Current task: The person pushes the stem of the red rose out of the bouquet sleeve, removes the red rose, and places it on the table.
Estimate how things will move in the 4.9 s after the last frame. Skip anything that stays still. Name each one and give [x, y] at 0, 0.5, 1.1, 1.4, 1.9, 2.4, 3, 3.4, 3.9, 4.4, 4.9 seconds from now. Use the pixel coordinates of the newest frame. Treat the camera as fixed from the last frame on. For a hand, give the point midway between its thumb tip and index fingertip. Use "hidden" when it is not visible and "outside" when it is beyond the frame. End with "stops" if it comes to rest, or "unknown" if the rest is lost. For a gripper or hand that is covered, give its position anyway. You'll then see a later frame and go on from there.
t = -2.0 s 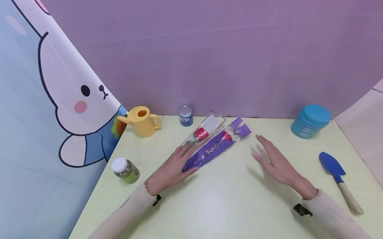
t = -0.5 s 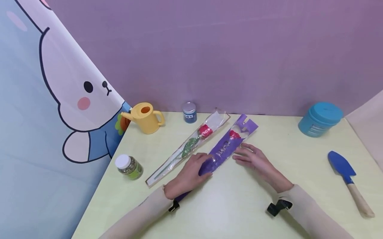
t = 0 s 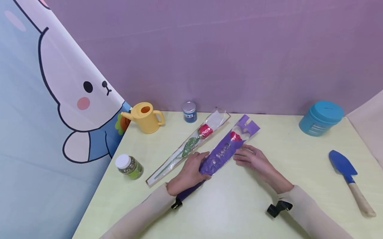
purple bouquet sleeve: [219, 156] [226, 158] [235, 156] [239, 152] [242, 147] [243, 146] [238, 148] [235, 150] [238, 149] [240, 146] [240, 145]
red rose with bare stem: [236, 136] [246, 136] [253, 129] [258, 123] [262, 119] [262, 117] [254, 116] [249, 115] [253, 115] [259, 110] [259, 110]
left hand: [209, 165] [216, 168] [225, 168] [226, 171] [228, 168] [229, 168] [230, 167] [230, 167] [231, 169] stops
right hand: [239, 148] [241, 150] [247, 140] [252, 135] [255, 129] [255, 129] [243, 136] [237, 142] [241, 142] [245, 137] [245, 135]

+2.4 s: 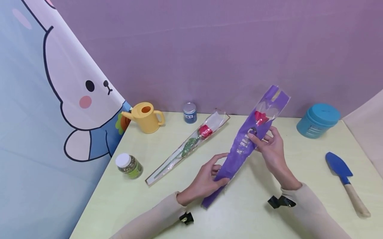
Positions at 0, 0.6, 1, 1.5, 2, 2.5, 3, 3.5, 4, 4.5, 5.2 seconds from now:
purple bouquet sleeve: [242, 147] [238, 149] [234, 150] [237, 149] [239, 146] [239, 146] [243, 143] [242, 142] [243, 144] [244, 146] [241, 149]
red rose with bare stem: [261, 118] [253, 118] [248, 117] [252, 116] [258, 112] [258, 111] [266, 106] [267, 104] [266, 108] [268, 111] [266, 106]
right hand: [254, 130] [243, 137] [237, 143] [240, 143] [244, 138] [244, 136] [250, 132] [249, 130] [255, 125] [260, 123] [250, 131]

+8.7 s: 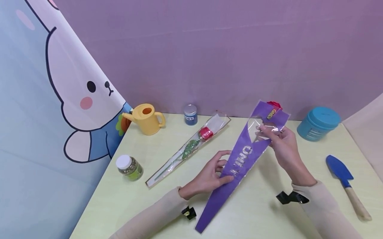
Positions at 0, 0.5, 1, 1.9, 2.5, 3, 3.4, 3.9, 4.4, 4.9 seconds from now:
red rose with bare stem: [274, 106] [271, 109] [260, 106] [278, 97] [284, 93] [283, 93] [282, 94] [288, 98] [282, 94] [285, 90]
right hand: [262, 126] [259, 129] [246, 136] [258, 129] [263, 124] [262, 125] [265, 122] [268, 121] [260, 125] [263, 123]

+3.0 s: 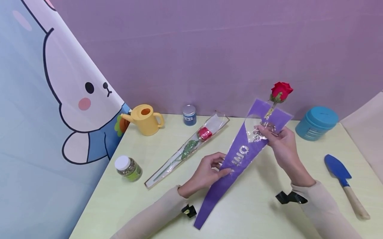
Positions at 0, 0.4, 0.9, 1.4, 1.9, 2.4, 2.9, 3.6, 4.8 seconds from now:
purple bouquet sleeve: [239, 157] [240, 158] [240, 160] [236, 162] [238, 162] [238, 160] [235, 163] [231, 166] [226, 176]
red rose with bare stem: [281, 93] [280, 94] [287, 98] [281, 94] [283, 89] [287, 87] [281, 93] [276, 96] [299, 94]
left hand: [230, 166] [230, 168] [231, 169] [230, 167] [231, 169] [230, 165] [231, 160] [228, 164] [223, 170]
right hand: [260, 125] [264, 122] [267, 121] [258, 125] [261, 123] [265, 120] [260, 124] [263, 124] [289, 108]

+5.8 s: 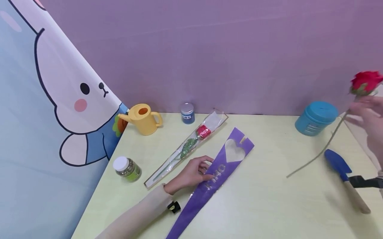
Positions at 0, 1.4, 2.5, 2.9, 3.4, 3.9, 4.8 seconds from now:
purple bouquet sleeve: [214, 178] [221, 183] [216, 189] stops
leafy rose in clear sleeve: [188, 147] [188, 147] [188, 147] [188, 147] [189, 148] [193, 149] [216, 146]
left hand: [213, 172] [219, 174] [192, 147] [179, 136] [180, 136] [185, 146] [209, 144]

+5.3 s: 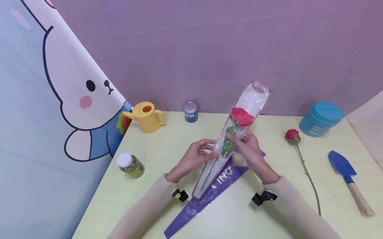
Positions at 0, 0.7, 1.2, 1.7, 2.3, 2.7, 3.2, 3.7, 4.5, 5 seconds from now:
leafy rose in clear sleeve: [230, 140] [255, 125] [257, 126] [253, 127] [249, 128] [250, 125] [259, 121] [260, 122] [249, 130] [248, 131]
left hand: [216, 150] [221, 162] [223, 164] [224, 166] [226, 163] [225, 163] [224, 163] [228, 159] [230, 152] [228, 153]
right hand: [230, 132] [254, 118] [256, 119] [252, 121] [246, 125] [246, 125] [257, 118] [257, 119] [247, 127] [254, 120]

